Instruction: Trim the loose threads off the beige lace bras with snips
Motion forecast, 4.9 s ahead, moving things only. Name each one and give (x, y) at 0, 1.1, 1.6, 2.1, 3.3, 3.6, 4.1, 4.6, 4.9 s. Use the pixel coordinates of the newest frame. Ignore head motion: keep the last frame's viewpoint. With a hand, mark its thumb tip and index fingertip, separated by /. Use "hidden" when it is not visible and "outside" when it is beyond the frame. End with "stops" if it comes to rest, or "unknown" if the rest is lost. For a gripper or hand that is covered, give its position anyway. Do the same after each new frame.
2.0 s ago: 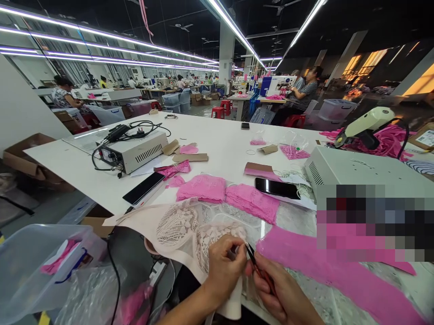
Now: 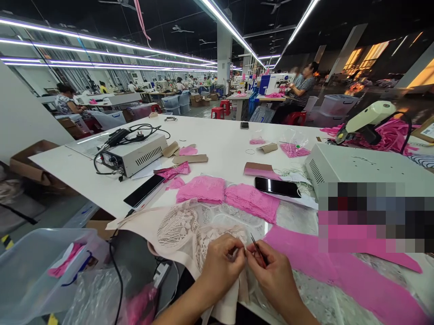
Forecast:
thread snips: (258, 250) (261, 241) (261, 264) (257, 265) (256, 254) (261, 246) (263, 251) (261, 245) (264, 247)
right hand: (244, 249)/(250, 260) (246, 244)/(253, 254) (258, 251)/(253, 272) (252, 249)/(246, 270) (257, 246)/(251, 266) (248, 247)/(250, 253) (244, 251)/(249, 259) (246, 248)/(251, 256) (248, 248)/(247, 253)

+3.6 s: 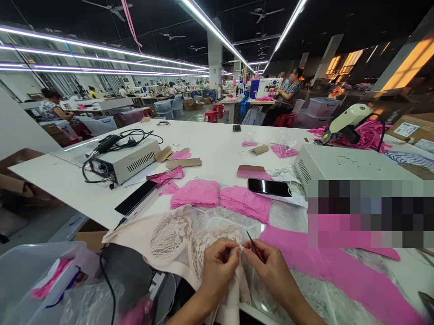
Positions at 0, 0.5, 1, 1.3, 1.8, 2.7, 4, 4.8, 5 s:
beige lace bra: (192, 246) (191, 248) (191, 247) (192, 247) (193, 249) (191, 249) (192, 249) (193, 260) (192, 264)
thread snips: (255, 247) (258, 252) (256, 246) (259, 248) (263, 255) (258, 252) (265, 258) (264, 247) (262, 247)
left hand: (236, 249)/(240, 253) (235, 257)/(239, 261) (237, 255)/(240, 259) (237, 252)/(241, 258) (239, 258)/(249, 254) (236, 256)/(243, 260) (238, 255)/(240, 256) (235, 256)/(236, 263) (235, 261)/(240, 264)
right hand: (243, 249)/(245, 254) (239, 253)/(245, 261) (241, 250)/(246, 258) (243, 250)/(243, 255) (246, 256)/(243, 258) (244, 258)/(248, 264) (247, 260)/(251, 267) (249, 251)/(251, 253) (248, 254)/(249, 254)

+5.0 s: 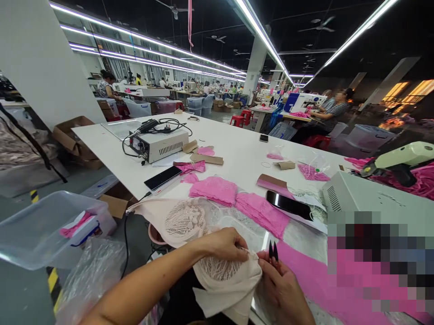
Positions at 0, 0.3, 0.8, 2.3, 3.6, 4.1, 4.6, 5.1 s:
beige lace bra: (202, 247) (202, 249) (203, 249) (191, 244) (186, 251) (188, 251) (191, 250) (196, 255)
thread snips: (273, 255) (272, 255) (271, 255) hidden (240, 255) (249, 246) (250, 253) (262, 268)
left hand: (243, 258)/(247, 263) (251, 260)/(250, 264) (254, 257)/(241, 261) (213, 255)/(205, 254) (221, 257)/(217, 263) (226, 255)/(224, 261) (230, 262)/(231, 263) (238, 272)/(244, 273)

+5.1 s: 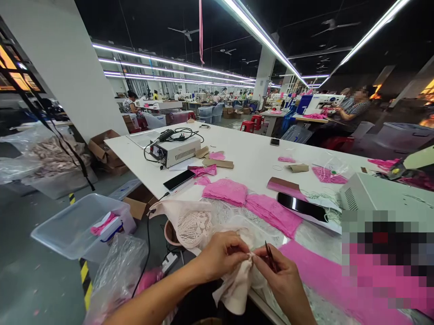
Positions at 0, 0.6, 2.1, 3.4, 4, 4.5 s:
beige lace bra: (210, 243) (213, 243) (215, 244) (219, 247) (232, 266) (246, 294)
left hand: (247, 259)/(253, 260) (249, 260)/(249, 265) (258, 262)/(250, 262) (259, 261)/(248, 261) (251, 264)/(247, 269) (250, 270)/(243, 271)
right hand: (252, 255)/(252, 262) (253, 259)/(252, 267) (255, 257)/(251, 264) (254, 256)/(257, 265) (250, 259)/(254, 273) (247, 268)/(251, 276)

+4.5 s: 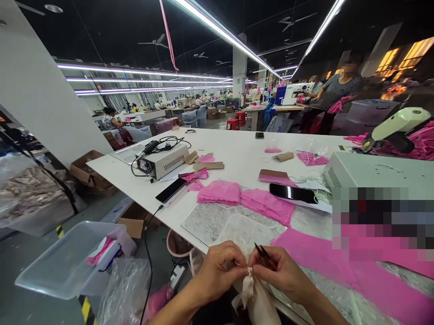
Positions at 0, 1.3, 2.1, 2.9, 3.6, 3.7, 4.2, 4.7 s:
beige lace bra: (251, 295) (255, 296) (250, 297) (256, 299) (258, 299) (258, 298) (263, 299) (265, 298)
thread snips: (264, 257) (264, 255) (267, 256) (267, 271) (270, 270) (269, 270) (273, 262) (278, 258)
left hand: (252, 270)/(245, 272) (241, 269)/(254, 272) (247, 265)/(249, 272) (254, 258)/(254, 264) (257, 257)/(257, 262) (257, 258)/(257, 263) (264, 263)/(262, 269) (261, 260)/(260, 265)
right hand: (249, 269)/(253, 276) (248, 260)/(253, 270) (249, 260)/(253, 267) (267, 263)/(266, 292) (266, 258)/(267, 289) (266, 258)/(267, 288) (267, 254)/(273, 276) (263, 260)/(266, 268)

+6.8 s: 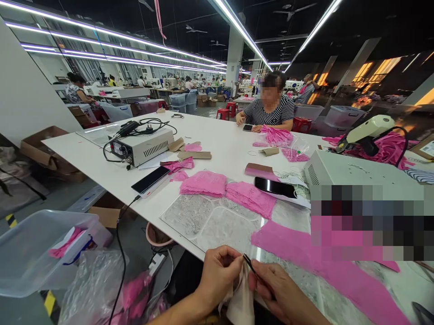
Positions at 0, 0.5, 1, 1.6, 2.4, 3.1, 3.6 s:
beige lace bra: (239, 295) (237, 295) (242, 292) (244, 296) (242, 295) (239, 297) (228, 303)
thread snips: (254, 270) (251, 268) (262, 248) (257, 245) (256, 245) (255, 251) (252, 254)
left hand: (244, 259)/(243, 264) (241, 256)/(241, 261) (241, 253)/(241, 258) (240, 258)/(240, 261) (240, 256)/(238, 260) (233, 259)/(237, 272) (234, 300)/(238, 296)
right hand: (249, 258)/(253, 290) (246, 260)/(253, 289) (248, 248)/(249, 258) (242, 251)/(246, 259) (241, 251)/(247, 261) (240, 258)/(239, 263) (235, 255)/(230, 266)

